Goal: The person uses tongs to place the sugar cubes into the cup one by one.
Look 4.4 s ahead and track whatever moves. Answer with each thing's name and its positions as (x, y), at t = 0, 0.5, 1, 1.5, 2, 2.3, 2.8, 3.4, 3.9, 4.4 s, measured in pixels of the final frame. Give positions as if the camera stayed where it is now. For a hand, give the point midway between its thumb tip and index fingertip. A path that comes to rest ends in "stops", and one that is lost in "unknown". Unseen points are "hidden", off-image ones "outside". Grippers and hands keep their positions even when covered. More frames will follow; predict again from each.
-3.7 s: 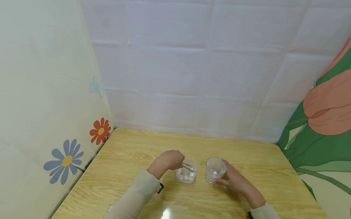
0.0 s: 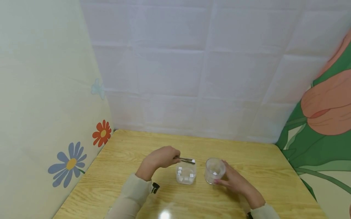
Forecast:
metal tongs: (185, 160) (192, 159) (198, 159) (203, 160) (206, 161) (207, 162) (209, 164) (212, 166) stops
white sugar cube: (193, 161) (200, 160) (206, 159) (211, 160) (214, 162) (215, 163) (218, 166) (219, 167) stops
left hand: (180, 164) (186, 163) (192, 163) (197, 164) (201, 165) (202, 166) (204, 168) (207, 169) stops

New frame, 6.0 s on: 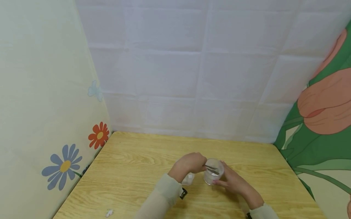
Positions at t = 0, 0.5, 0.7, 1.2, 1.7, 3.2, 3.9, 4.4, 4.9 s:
metal tongs: (211, 169) (211, 167) (209, 164) (195, 159) (185, 159) (184, 170) stops
left hand: (206, 172) (205, 170) (203, 168) (190, 164) (180, 164) (179, 174) stops

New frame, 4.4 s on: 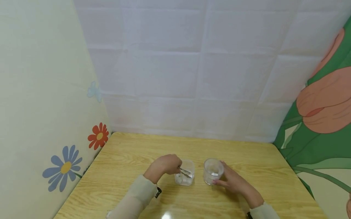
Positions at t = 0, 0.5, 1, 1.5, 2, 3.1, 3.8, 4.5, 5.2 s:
metal tongs: (185, 172) (185, 172) (185, 172) (184, 169) (182, 165) (185, 159) (195, 158) (203, 160) (206, 162)
white sugar cube: (190, 176) (190, 175) (190, 175) (190, 172) (189, 168) (194, 162) (204, 161) (211, 164) (214, 166)
left hand: (180, 176) (180, 175) (181, 175) (179, 172) (177, 168) (180, 163) (189, 161) (197, 163) (201, 165)

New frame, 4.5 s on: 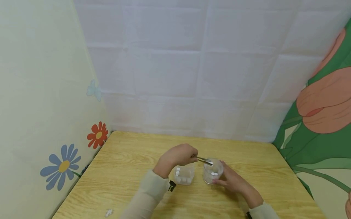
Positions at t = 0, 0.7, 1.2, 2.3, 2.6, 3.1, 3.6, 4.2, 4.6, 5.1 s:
metal tongs: (202, 160) (206, 162) (207, 164) (208, 166) (209, 167) (210, 168) (210, 167) (206, 163) (203, 161) (193, 160)
white sugar cube: (211, 164) (213, 166) (215, 169) (215, 171) (215, 172) stops
left hand: (197, 163) (200, 165) (202, 167) (203, 169) (204, 169) (205, 170) (205, 170) (201, 167) (197, 166) (186, 165)

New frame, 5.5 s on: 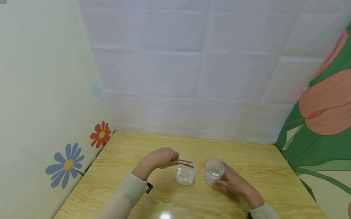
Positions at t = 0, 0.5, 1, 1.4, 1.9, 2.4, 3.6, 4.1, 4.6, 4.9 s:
metal tongs: (184, 162) (178, 165) (177, 166) (177, 168) (179, 170) (179, 172) (181, 172) stops
left hand: (178, 167) (172, 169) (172, 171) (173, 171) (176, 169) (177, 167) (179, 172) stops

